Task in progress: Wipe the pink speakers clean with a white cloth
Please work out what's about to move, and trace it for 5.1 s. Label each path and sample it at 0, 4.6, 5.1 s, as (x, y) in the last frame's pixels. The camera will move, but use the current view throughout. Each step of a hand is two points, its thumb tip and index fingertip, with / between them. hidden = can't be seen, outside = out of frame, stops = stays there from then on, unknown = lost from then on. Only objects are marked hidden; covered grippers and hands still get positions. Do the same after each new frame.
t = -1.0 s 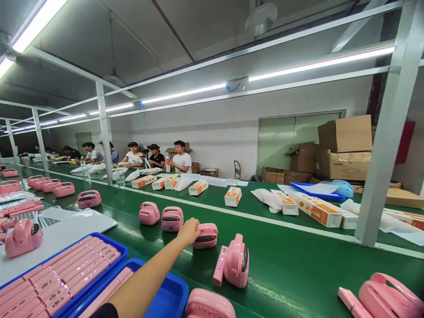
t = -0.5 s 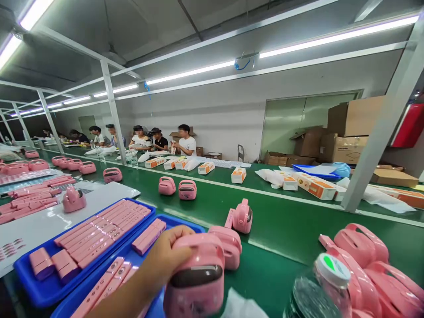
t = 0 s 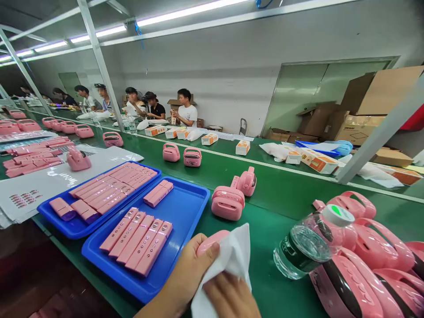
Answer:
pink speaker with handle: (213, 250) (223, 250) (237, 279)
white cloth: (227, 267) (260, 270) (277, 244)
left hand: (221, 243)/(211, 256) (218, 237)/(221, 221) (218, 250)/(240, 253)
right hand: (217, 295)/(209, 275) (247, 286)/(239, 262) (273, 257)/(252, 254)

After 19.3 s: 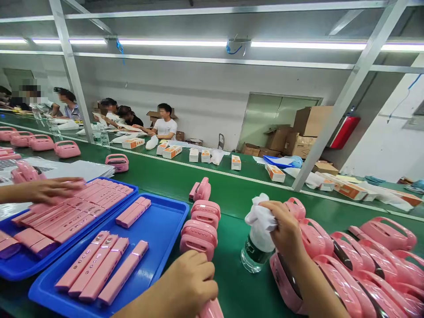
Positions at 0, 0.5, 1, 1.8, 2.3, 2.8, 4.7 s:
pink speaker with handle: (209, 309) outside outside (186, 315) outside outside outside
white cloth: (261, 218) (261, 264) (260, 317) outside outside hidden (251, 285)
left hand: (206, 300)/(209, 301) outside/(209, 301) (202, 286)/(210, 287) (192, 272)/(200, 283) (182, 279)/(193, 273) (193, 294)/(198, 301) outside/(194, 279)

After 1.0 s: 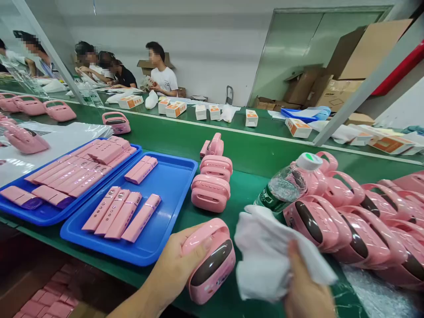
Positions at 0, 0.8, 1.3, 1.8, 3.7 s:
pink speaker with handle: (210, 262) (200, 257) (201, 265) (209, 290) (224, 266)
white cloth: (272, 254) (220, 261) (243, 258) hidden (269, 233)
left hand: (216, 236)/(223, 234) (203, 223)/(212, 230) (192, 230)/(205, 224) (206, 247)/(213, 250) (227, 297)/(205, 230)
right hand: (269, 242)/(259, 243) (200, 289)/(218, 240) (237, 255)/(231, 237) unknown

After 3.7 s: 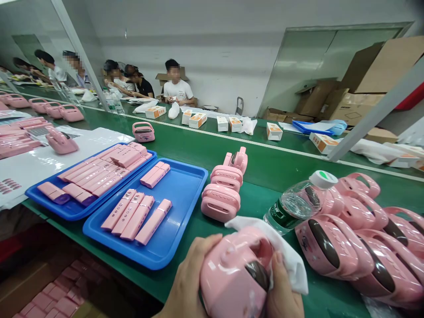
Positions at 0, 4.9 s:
pink speaker with handle: (235, 277) (195, 146)
pink stick microphone: (154, 221) (164, 208)
left hand: (238, 310)/(219, 239) (164, 222)/(163, 211)

